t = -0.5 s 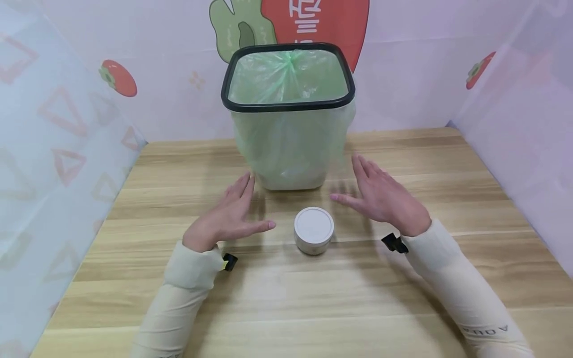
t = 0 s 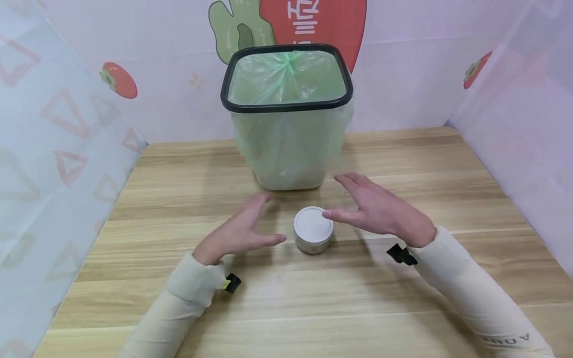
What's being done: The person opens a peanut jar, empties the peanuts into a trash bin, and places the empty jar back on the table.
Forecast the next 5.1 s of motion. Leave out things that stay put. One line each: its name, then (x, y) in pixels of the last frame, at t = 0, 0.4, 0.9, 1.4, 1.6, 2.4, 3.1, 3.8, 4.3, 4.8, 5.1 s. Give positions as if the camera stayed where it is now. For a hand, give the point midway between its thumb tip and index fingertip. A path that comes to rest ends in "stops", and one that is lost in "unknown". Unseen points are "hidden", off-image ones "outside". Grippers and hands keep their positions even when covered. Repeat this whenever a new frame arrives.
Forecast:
clear peanut jar: (313, 245) (313, 245) (311, 242) (309, 238) (305, 237) (300, 212) (298, 205) (294, 193) stops
white round jar lid: (313, 225) (313, 225) (312, 224) (312, 224) (311, 223) (301, 199) (298, 190) (296, 178) stops
left hand: (275, 214) (286, 221) (299, 229) (307, 231) (308, 231) (303, 208) (303, 197) (299, 187) stops
right hand: (327, 193) (314, 215) (304, 229) (303, 229) (303, 228) (293, 203) (288, 196) (290, 187) stops

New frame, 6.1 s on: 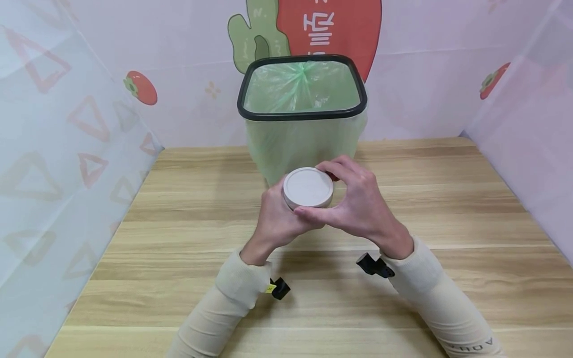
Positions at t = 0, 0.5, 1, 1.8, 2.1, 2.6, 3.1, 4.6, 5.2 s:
left hand: (312, 198) (314, 199) (317, 202) (320, 205) (321, 206) (320, 204) (318, 201) stops

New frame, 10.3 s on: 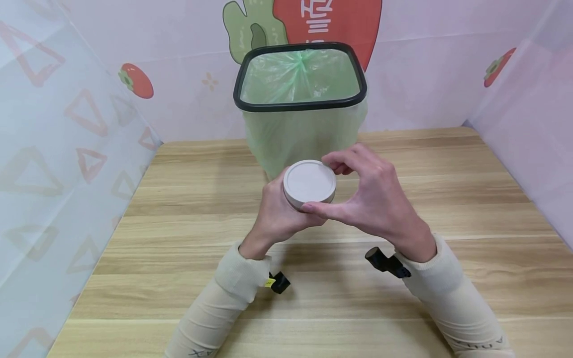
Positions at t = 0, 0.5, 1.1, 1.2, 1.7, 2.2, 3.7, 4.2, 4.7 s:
clear peanut jar: (308, 199) (307, 200) (310, 202) (309, 202) (309, 200) (309, 200) (312, 201) (313, 203) (314, 209)
left hand: (315, 191) (314, 190) (317, 193) (316, 192) (315, 192) (315, 191) (319, 193) (321, 194) (327, 197)

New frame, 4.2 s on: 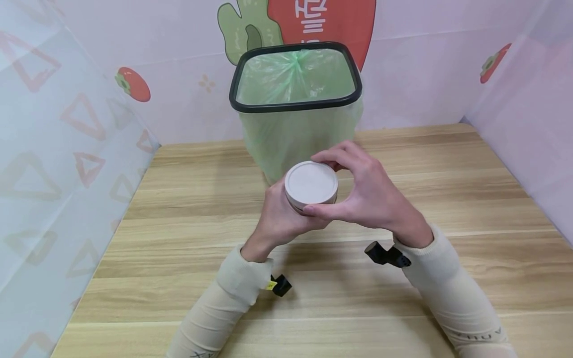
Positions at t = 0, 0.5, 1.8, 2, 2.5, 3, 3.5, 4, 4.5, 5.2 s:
clear peanut jar: (310, 203) (311, 209) (312, 198) (307, 193) (295, 184) (287, 180) (284, 179) (288, 181) stops
white round jar lid: (311, 183) (315, 186) (328, 169) (333, 164) (340, 158) (331, 169) (324, 193) (315, 208) (313, 216) (312, 218)
left hand: (318, 193) (323, 197) (321, 196) (317, 194) (306, 188) (299, 183) stops
right hand: (306, 189) (311, 189) (325, 171) (328, 166) (337, 158) (327, 173) (318, 196) (309, 211) stops

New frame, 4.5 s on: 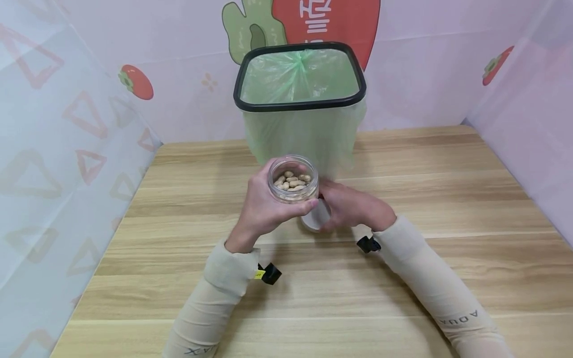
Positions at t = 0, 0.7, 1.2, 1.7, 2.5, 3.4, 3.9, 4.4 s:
clear peanut jar: (293, 180) (293, 180) (294, 180) (293, 181) (293, 180) (292, 180) (289, 181) (256, 175)
left hand: (303, 183) (303, 183) (303, 183) (303, 184) (304, 184) (303, 184) (301, 184) (268, 178)
right hand: (308, 210) (308, 211) (307, 210) (311, 210) (322, 197) (339, 179) (355, 156) (377, 110)

